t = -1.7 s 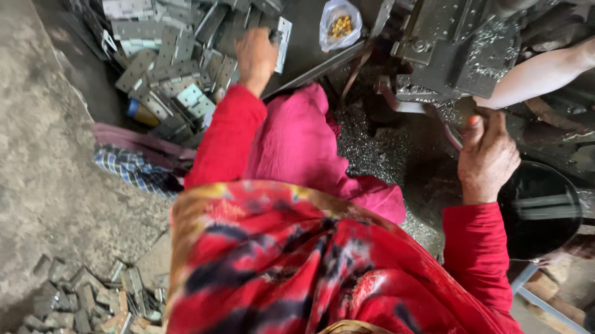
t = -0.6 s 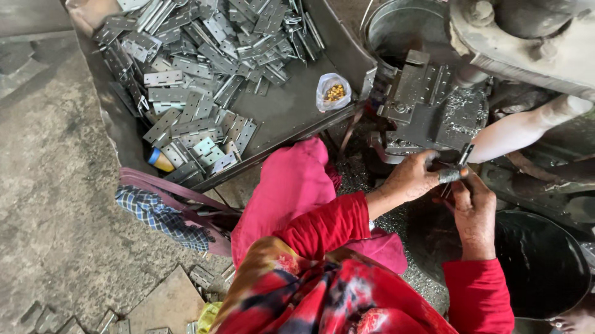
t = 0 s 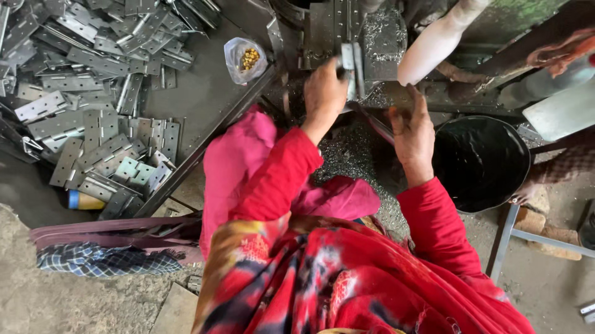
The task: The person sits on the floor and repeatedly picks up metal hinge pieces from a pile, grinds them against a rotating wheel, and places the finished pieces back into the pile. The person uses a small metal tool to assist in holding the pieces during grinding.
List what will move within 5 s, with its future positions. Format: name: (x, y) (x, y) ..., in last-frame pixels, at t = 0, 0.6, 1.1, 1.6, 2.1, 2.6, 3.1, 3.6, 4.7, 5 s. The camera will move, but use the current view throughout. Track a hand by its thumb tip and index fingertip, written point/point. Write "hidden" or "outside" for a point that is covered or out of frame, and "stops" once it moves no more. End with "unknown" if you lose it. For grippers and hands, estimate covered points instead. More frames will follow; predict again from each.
steel butt hinge: (351, 71) (338, 47) (340, 50) (343, 51) (342, 48) (343, 28) (337, 69) (360, 61) (343, 37) (340, 49)
left hand: (351, 77)/(341, 62) (354, 73)/(337, 66) (346, 78)/(339, 68) (353, 75)/(344, 65) (350, 64)/(343, 56) (358, 53)/(342, 31) (352, 101)/(350, 80) (363, 71)/(361, 54) (350, 71)/(341, 49) (350, 73)/(345, 58)
right hand: (393, 112)/(413, 86) (376, 117)/(394, 107) (378, 130)/(385, 136) (380, 133)/(384, 138) (377, 135)/(390, 131) (378, 137)/(383, 142) (388, 110)/(403, 103) (389, 104)/(405, 96) (372, 138)/(386, 148) (377, 134)/(387, 137)

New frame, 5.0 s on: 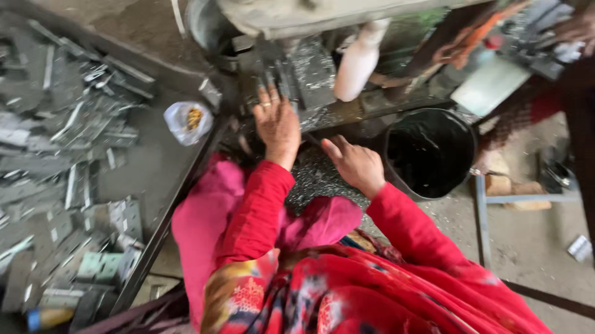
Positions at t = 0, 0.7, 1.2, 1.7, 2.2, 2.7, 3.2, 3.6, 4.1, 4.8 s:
steel butt hinge: hidden hidden hidden hidden hidden hidden hidden hidden (141, 208) (142, 179)
bent metal lever handle: (310, 139) (313, 149) (312, 153) (293, 133) (279, 138) (294, 117) (289, 127) stops
left hand: (289, 104)/(281, 91) (295, 97)/(272, 79) (297, 92)/(266, 79) (260, 142)/(252, 139) (97, 262)/(68, 270) (120, 243)/(82, 241) unknown
right hand: (332, 152)/(343, 150) (329, 166)/(347, 168) (330, 167)/(347, 167) (320, 140)/(328, 133) (313, 137)/(316, 132) (337, 120)/(340, 119) (331, 135)/(335, 133) (328, 137)/(334, 134) stops

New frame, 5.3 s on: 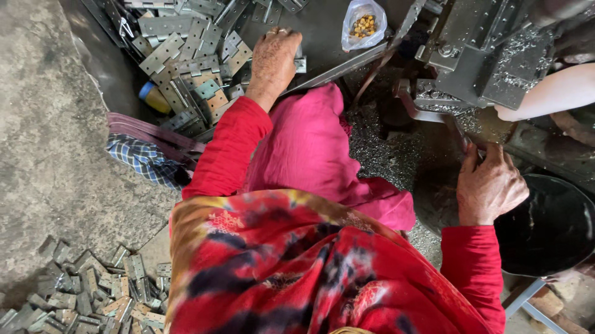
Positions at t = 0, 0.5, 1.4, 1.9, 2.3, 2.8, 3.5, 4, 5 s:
steel butt hinge: (296, 59) (293, 57) (463, 81) (465, 63) (469, 56) (472, 48) (473, 38) (472, 44) (470, 55)
bent metal lever handle: (449, 121) (452, 119) (459, 139) (439, 137) (443, 133) (436, 143) (443, 133) (460, 138) (444, 139)
left hand: (290, 53)/(296, 37) (287, 56)/(287, 27) (465, 104)/(477, 82) (458, 94)/(453, 80) (461, 88)/(457, 73) (469, 80)/(463, 56) (486, 85)/(481, 37) (486, 80)/(506, 66) (463, 86)/(463, 69)
right hand: (474, 149)/(486, 152) (470, 143)/(484, 155) (450, 155)/(478, 145) (432, 173)/(446, 166) (447, 166)/(455, 179) (441, 171)/(444, 182) (452, 161)/(465, 164) (488, 138)/(500, 137) (445, 164)/(453, 182)

